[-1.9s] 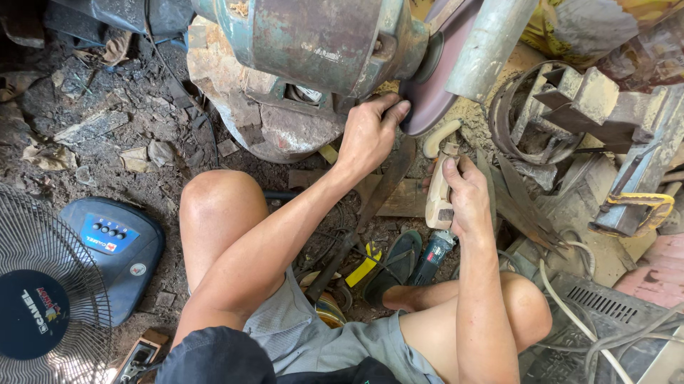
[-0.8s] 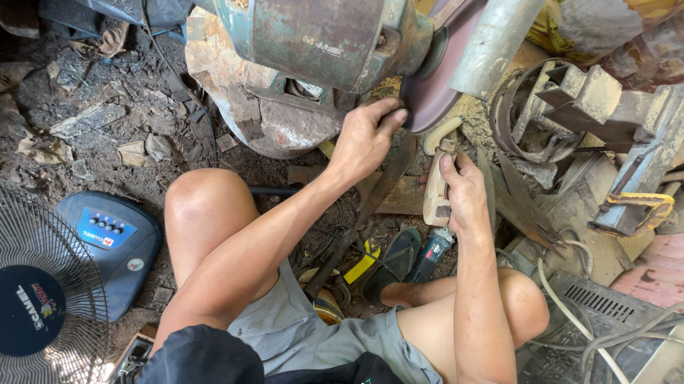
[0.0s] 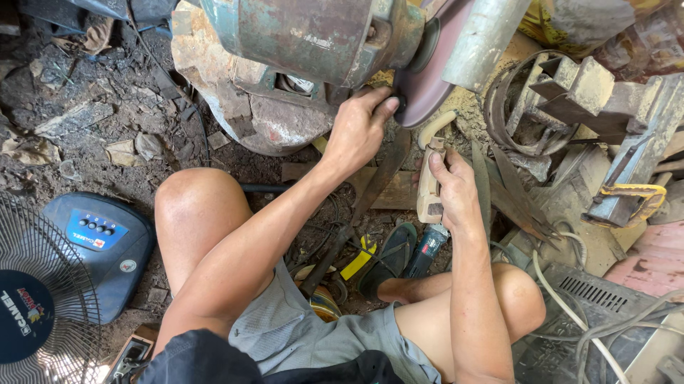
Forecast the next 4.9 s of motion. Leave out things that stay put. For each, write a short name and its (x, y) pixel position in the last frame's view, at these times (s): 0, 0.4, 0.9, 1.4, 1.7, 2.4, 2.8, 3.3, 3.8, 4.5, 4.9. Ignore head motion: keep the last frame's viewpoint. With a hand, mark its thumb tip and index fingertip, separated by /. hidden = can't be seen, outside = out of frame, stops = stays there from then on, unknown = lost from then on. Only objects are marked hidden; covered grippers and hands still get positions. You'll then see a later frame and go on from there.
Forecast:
short dark metal ferrule ring: (399, 102) (403, 104) (403, 111) (403, 105) (404, 104) (399, 108) (391, 117) (396, 103) (402, 105) stops
left hand: (394, 100)/(390, 88) (401, 96)/(398, 91) (402, 101)/(399, 95) (402, 92)/(397, 100) (401, 91)/(399, 105) (393, 105)/(395, 92) (380, 118)/(388, 92) (393, 106)/(386, 90) (403, 95)/(394, 87) (403, 92)/(397, 97) (401, 92)/(399, 98)

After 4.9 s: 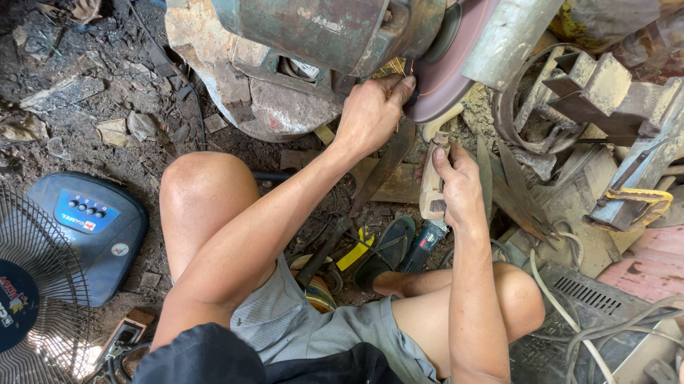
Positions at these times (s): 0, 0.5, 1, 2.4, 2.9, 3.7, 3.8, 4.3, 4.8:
carved pale wooden handle: (434, 180) (433, 181) (434, 181) (431, 188) (433, 189) (401, 191) stops
left hand: (410, 82)/(407, 88) (410, 87)/(403, 92) (413, 89)/(406, 90) (402, 106)/(409, 81) (409, 101)/(410, 80) (403, 95)/(397, 80) (402, 94)/(396, 79) (402, 94)/(394, 81) (402, 102)/(400, 88)
right hand: (437, 148)/(428, 146) (437, 148)/(429, 148) (438, 149)/(429, 147) (429, 160)/(422, 153) (432, 160)/(425, 156) (392, 168)/(387, 156) stops

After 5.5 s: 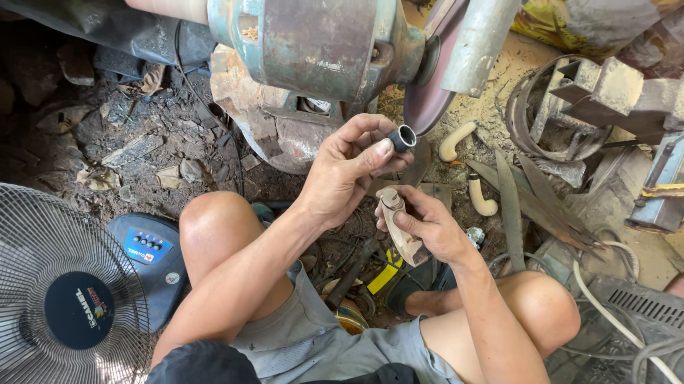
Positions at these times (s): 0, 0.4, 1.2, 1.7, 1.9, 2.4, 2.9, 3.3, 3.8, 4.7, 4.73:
short dark metal ferrule ring: (402, 139) (411, 135) (407, 142) (406, 121) (415, 121) (416, 120) (415, 119) (415, 117) (412, 115) (418, 118) (418, 118)
carved pale wooden handle: (402, 227) (401, 224) (405, 223) (409, 219) (412, 218) stops
left hand: (384, 146)/(392, 126) (393, 143)/(400, 128) (401, 161)/(405, 136) (400, 129)/(401, 109) (410, 120)/(410, 105) (410, 120)/(409, 109) (408, 119)/(409, 109) (412, 110)/(410, 103) (407, 104)/(400, 97) (417, 106)/(412, 109) (417, 106)/(412, 113)
right hand: (395, 217)/(381, 195) (392, 213)/(382, 199) (395, 208)/(385, 191) (398, 204)/(391, 188) (400, 203)/(392, 189) (401, 202)/(394, 188) stops

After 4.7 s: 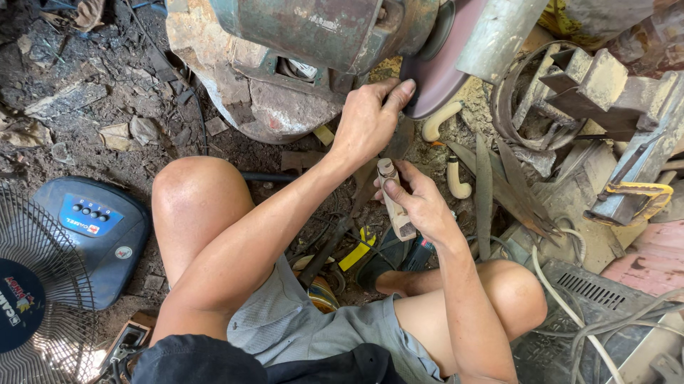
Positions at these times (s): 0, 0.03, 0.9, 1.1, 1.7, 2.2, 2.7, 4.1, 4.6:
short dark metal ferrule ring: (409, 95) (409, 95) (409, 97) (401, 113) (389, 130) (381, 126) (399, 100) hidden (383, 154)
left hand: (411, 82)/(403, 83) (410, 82)/(403, 88) (408, 86)/(404, 107) (394, 96)/(396, 102) (383, 140)/(383, 108) (372, 132)/(382, 108) (394, 100)/(389, 81) (280, 109)/(294, 84) (376, 160)/(382, 141)
right hand: (385, 182)/(380, 168) (385, 182)/(380, 168) (384, 182)/(379, 166) (381, 182)/(377, 167) (387, 184)/(383, 168) (388, 185)/(385, 167) (390, 184)/(386, 167) (393, 186)/(398, 165) (384, 190)/(389, 159)

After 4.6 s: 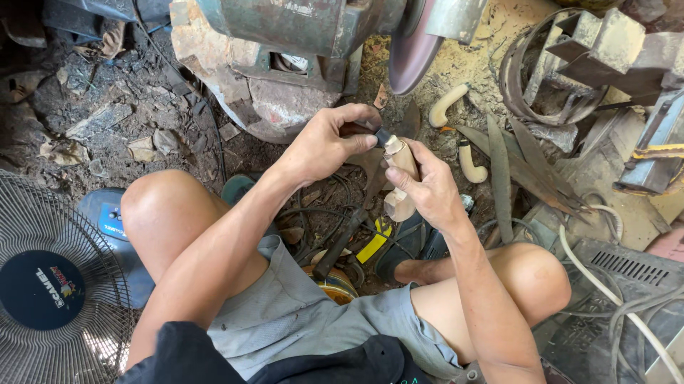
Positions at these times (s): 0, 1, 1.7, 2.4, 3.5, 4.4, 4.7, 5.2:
short dark metal ferrule ring: (383, 138) (383, 148) (386, 174) (387, 181) (393, 176) (379, 165) (388, 161) (382, 153)
carved pale wooden handle: (401, 176) (397, 184) (393, 190) (364, 208) (358, 199) (351, 196) (360, 193) (354, 185)
dark metal claw hammer: (341, 243) (341, 243) (341, 243) (341, 243) (341, 243) (337, 251) (354, 253) (371, 295)
left hand: (376, 143)/(381, 125) (374, 136)/(379, 141) (385, 152)/(386, 150) (295, 120)/(294, 127) (373, 218)/(372, 198) (371, 208)/(367, 189) (383, 204)/(380, 183) (377, 198)/(369, 179)
right hand: (386, 173)/(390, 144) (382, 183)/(389, 155) (384, 196)/(387, 166) (372, 208)/(368, 181) (390, 198)/(389, 169) (342, 207)/(340, 210) (336, 213)/(331, 220) (350, 277)/(351, 259)

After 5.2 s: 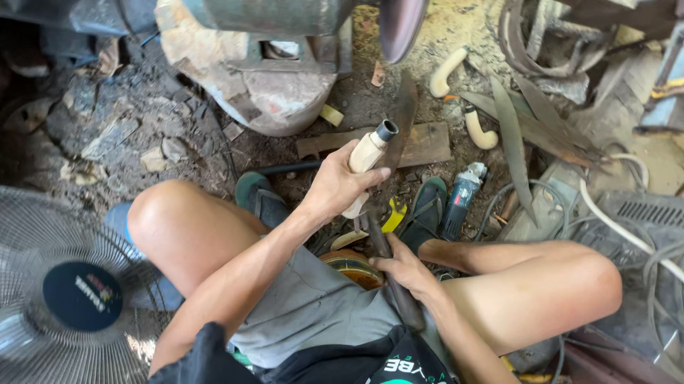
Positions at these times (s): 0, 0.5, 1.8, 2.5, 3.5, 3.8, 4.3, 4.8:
short dark metal ferrule ring: (386, 130) (394, 141) (406, 152) (397, 143) (378, 131) (369, 122) (362, 109) (355, 96)
carved pale wooden handle: (362, 166) (355, 153) (367, 152) (362, 147) (362, 176) (360, 177) (386, 163) (356, 150)
dark metal claw hammer: (392, 272) (455, 229) (456, 211) (552, 230) (477, 220) (456, 232) (444, 224) (426, 232)
left hand: (386, 175)/(376, 158) (372, 160)/(363, 145) (369, 160)/(367, 143) (367, 152)/(364, 135) (393, 179)/(382, 173) (394, 174)/(380, 171) (379, 164)/(378, 147) (371, 150)/(368, 115)
right hand: (370, 258)/(369, 241) (428, 229)/(439, 218) (427, 211)/(436, 197) (492, 205)/(505, 203) (452, 199)/(462, 194) (436, 216)/(444, 212) (453, 201)/(465, 190) (405, 211)/(413, 207)

